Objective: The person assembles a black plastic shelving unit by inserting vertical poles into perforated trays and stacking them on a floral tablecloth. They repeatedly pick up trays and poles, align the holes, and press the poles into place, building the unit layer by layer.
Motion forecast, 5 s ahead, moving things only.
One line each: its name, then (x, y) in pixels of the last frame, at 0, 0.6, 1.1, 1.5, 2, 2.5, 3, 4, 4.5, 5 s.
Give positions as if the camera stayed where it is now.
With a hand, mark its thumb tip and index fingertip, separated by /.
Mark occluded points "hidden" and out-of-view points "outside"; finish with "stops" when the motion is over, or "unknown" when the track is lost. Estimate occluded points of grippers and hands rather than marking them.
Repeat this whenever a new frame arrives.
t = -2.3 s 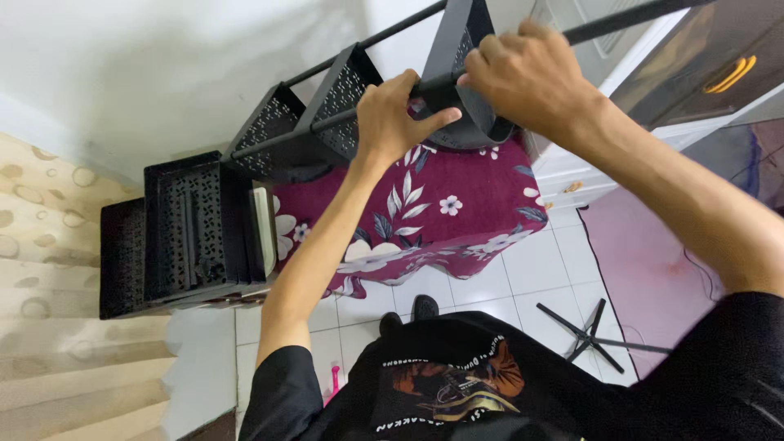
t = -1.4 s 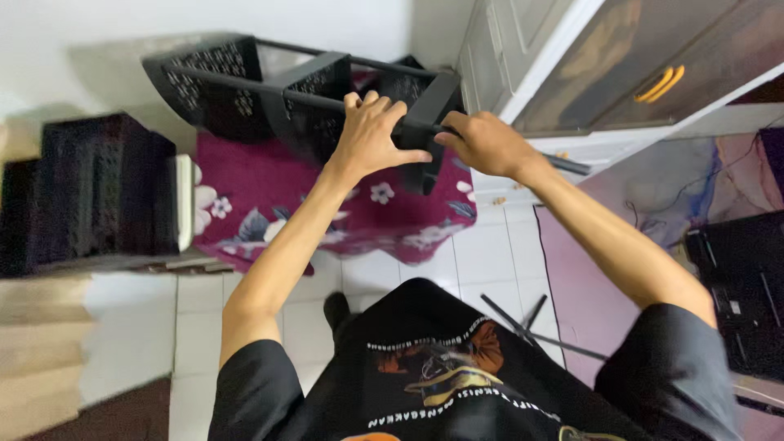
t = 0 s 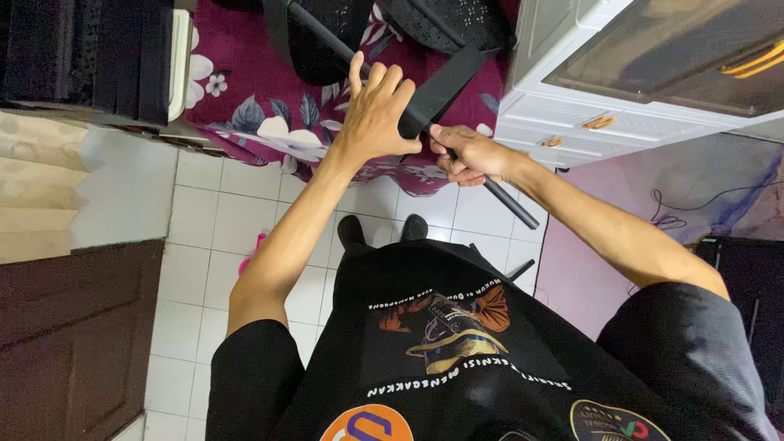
black corner shelf rack: (328, 27) (329, 29) (317, 32) (324, 31) (337, 42) (333, 38) (325, 38) (318, 42) stops
black plastic pole: (484, 179) (477, 181) (492, 171) (482, 159) (492, 181) (483, 176) (477, 179) (483, 165) (477, 157) (483, 156)
black perforated corner tray: (439, 96) (433, 97) (430, 104) (438, 103) (430, 124) (426, 123) (406, 136) (410, 126) stops
left hand: (416, 139)/(407, 95) (421, 122)/(380, 57) (416, 98)/(399, 62) (429, 133)/(393, 94) (430, 146)/(416, 93) (419, 137)/(431, 92) (419, 132)/(430, 94) (420, 120)/(427, 86) stops
right hand: (434, 123)/(448, 152) (432, 117)/(429, 144) (436, 119)/(448, 146) (436, 134)/(456, 133) (441, 125)/(450, 151) (449, 148)/(458, 166) (447, 144)/(454, 170) (448, 132)/(467, 157) (450, 148)/(469, 160) (452, 145)/(474, 147)

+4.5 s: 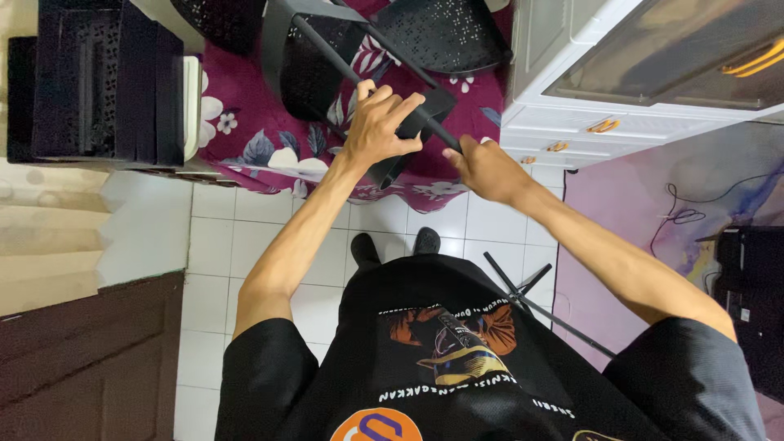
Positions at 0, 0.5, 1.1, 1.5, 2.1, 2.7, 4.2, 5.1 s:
black corner shelf rack: (312, 61) (315, 63) (289, 60) (293, 55) (285, 50) (255, 21) stops
black plastic pole: (478, 162) (483, 161) (457, 152) (410, 120) (408, 122) (262, 89) outside (20, 56)
black perforated corner tray: (407, 135) (407, 138) (386, 121) (375, 134) (365, 129) (343, 114) stops
left hand: (418, 131)/(420, 97) (418, 129)/(420, 98) (405, 107)/(397, 69) (379, 85)/(392, 67) (345, 130)/(343, 105) (284, 132)/(268, 97) (8, 102)/(0, 102) (73, 89)/(44, 68)
right hand: (450, 155)/(470, 166) (451, 152)/(474, 152) (431, 146)/(447, 155) (384, 111)/(393, 112) (388, 105)/(398, 115) (272, 94)/(271, 101) (73, 104)/(81, 95) (95, 102)/(111, 90)

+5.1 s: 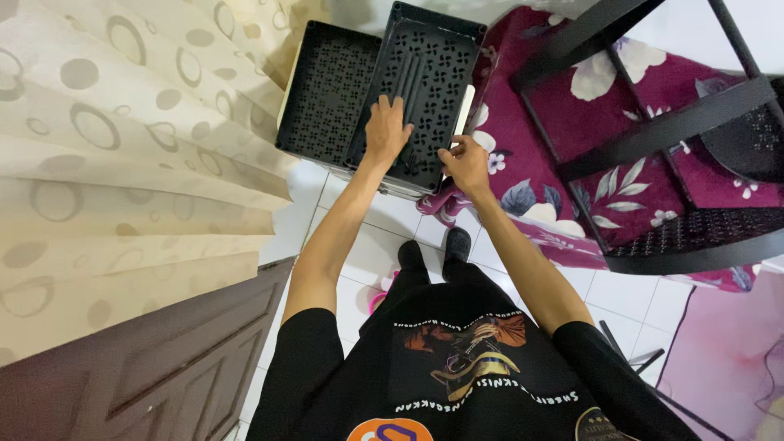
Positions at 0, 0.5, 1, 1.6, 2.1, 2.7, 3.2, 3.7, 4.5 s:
black corner shelf rack: (655, 129) (655, 129) (655, 129) (655, 129) (655, 129) (663, 129) (681, 125) (728, 105) (644, 122)
black plastic pole: (401, 96) (392, 72) (390, 87) stops
black perforated corner tray: (698, 241) (698, 241) (698, 241) (698, 241) (698, 241) (710, 239) outside outside (752, 59)
left hand: (410, 128)/(399, 105) (415, 110)/(409, 97) (419, 162)/(411, 161) (401, 141)/(394, 124) (521, 151)/(519, 130) (616, 149)/(616, 105) (628, 129)/(632, 92) (701, 100)/(676, 52) (610, 153)/(562, 129)
right hand: (442, 151)/(451, 141) (441, 150)/(451, 141) (438, 147)/(449, 140) (442, 149)/(451, 142) (581, 182)/(582, 175) (699, 238)/(742, 243) (772, 215)/outside outside (669, 195)/(684, 182)

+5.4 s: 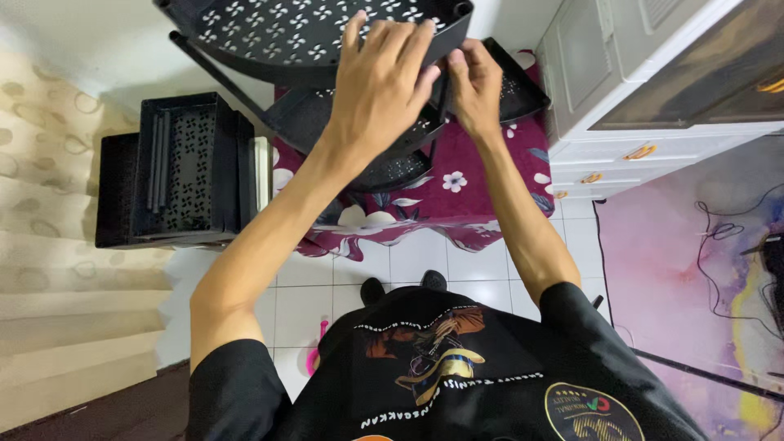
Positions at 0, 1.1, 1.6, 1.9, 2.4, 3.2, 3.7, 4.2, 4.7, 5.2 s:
black corner shelf rack: (368, 132) (353, 104) (342, 107) (348, 112) (348, 131) (332, 110) (333, 115) (327, 117) (334, 119) (360, 116)
black perforated corner tray: (312, 31) outside outside outside outside outside outside outside outside outside
left hand: (434, 70)/(428, 23) (308, 12)/outside (318, 20)/(286, 4) (323, 23)/(292, 4) (360, 49)/(328, 30) (209, 14)/(210, 33) (329, 4)/outside (330, 3)/outside outside (377, 3)/outside
right hand: (453, 52)/(447, 45) (327, 10)/(340, 6) (335, 29)/(346, 30) (349, 34)/(364, 57) (343, 92)/(341, 86) (386, 18)/(380, 11) (348, 24)/(353, 29) (341, 24)/(355, 40) (351, 17)/(368, 40) (404, 7)/(405, 31)

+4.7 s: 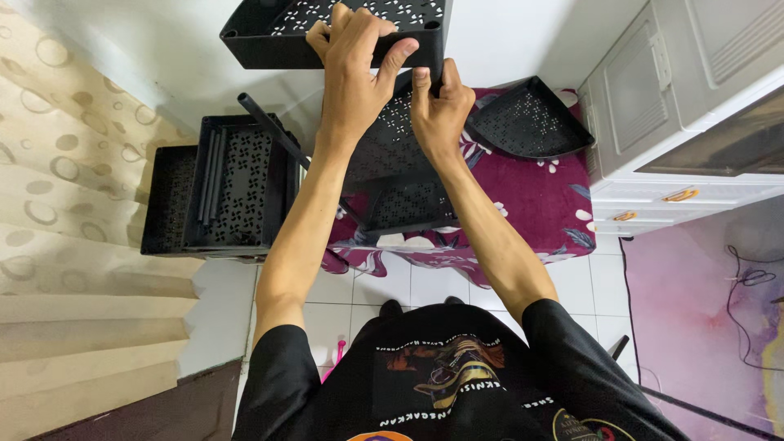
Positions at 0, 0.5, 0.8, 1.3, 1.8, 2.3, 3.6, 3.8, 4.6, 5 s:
black corner shelf rack: (392, 157) (413, 152) (413, 154) (469, 135) stops
black perforated corner tray: (343, 18) (379, 27) (377, 32) (393, 39) (462, 61) (469, 115) (499, 206) (517, 207) (580, 180) (535, 128)
left hand: (420, 47)/(394, 38) (453, 55)/(430, 47) (457, 81)/(430, 68) (476, 108)/(451, 97) (368, 24)/(363, 9) (387, 113)/(366, 66) (476, 251)/(450, 235) (496, 255)/(463, 240) (551, 230)/(565, 218) (506, 175)/(506, 173)
right hand: (418, 62)/(429, 82) (466, 52)/(463, 73) (489, 63)/(474, 78) (503, 48)/(512, 18) (616, 4)/(606, 5) (648, 39)/(598, 36) (549, 282)/(569, 256) (546, 299)/(561, 272) (602, 242)/(600, 236) (563, 186)/(554, 178)

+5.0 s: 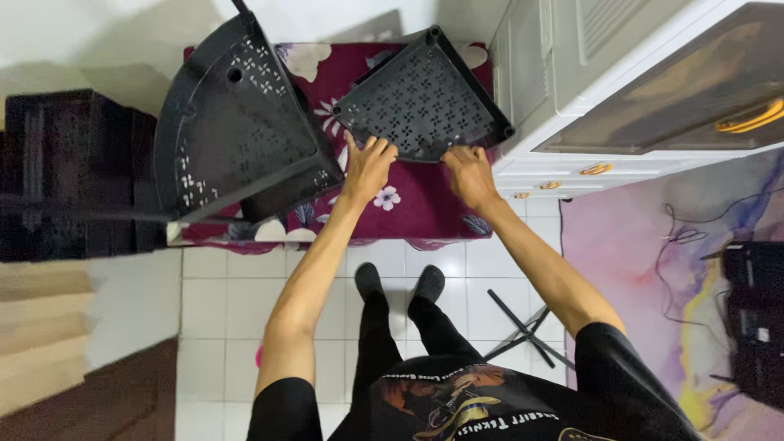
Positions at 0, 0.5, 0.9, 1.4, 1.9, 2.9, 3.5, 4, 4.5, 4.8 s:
black corner shelf rack: (239, 129) (239, 129) (239, 129) (239, 129) (239, 129) (171, 124) (179, 115) (177, 104) (187, 108) (192, 87)
black perforated corner tray: (423, 102) (432, 85) (433, 87) (422, 74) stops
left hand: (393, 158)/(392, 156) (397, 134)/(397, 132) (396, 135)/(399, 134) (398, 157)/(389, 113) (341, 204)/(332, 187) (175, 160)/(176, 147) (153, 121)/(150, 111) (147, 136)/(59, 119) (260, 148)/(262, 132) (216, 149)/(210, 130)
right hand: (455, 169)/(444, 161) (456, 156)/(448, 139) (458, 152)/(449, 140) (452, 156)/(453, 132) (420, 180)/(423, 156) (233, 162)/(228, 155) (220, 158)/(213, 142) (314, 130)/(314, 121) (280, 109)/(281, 115) (262, 115)/(271, 110)

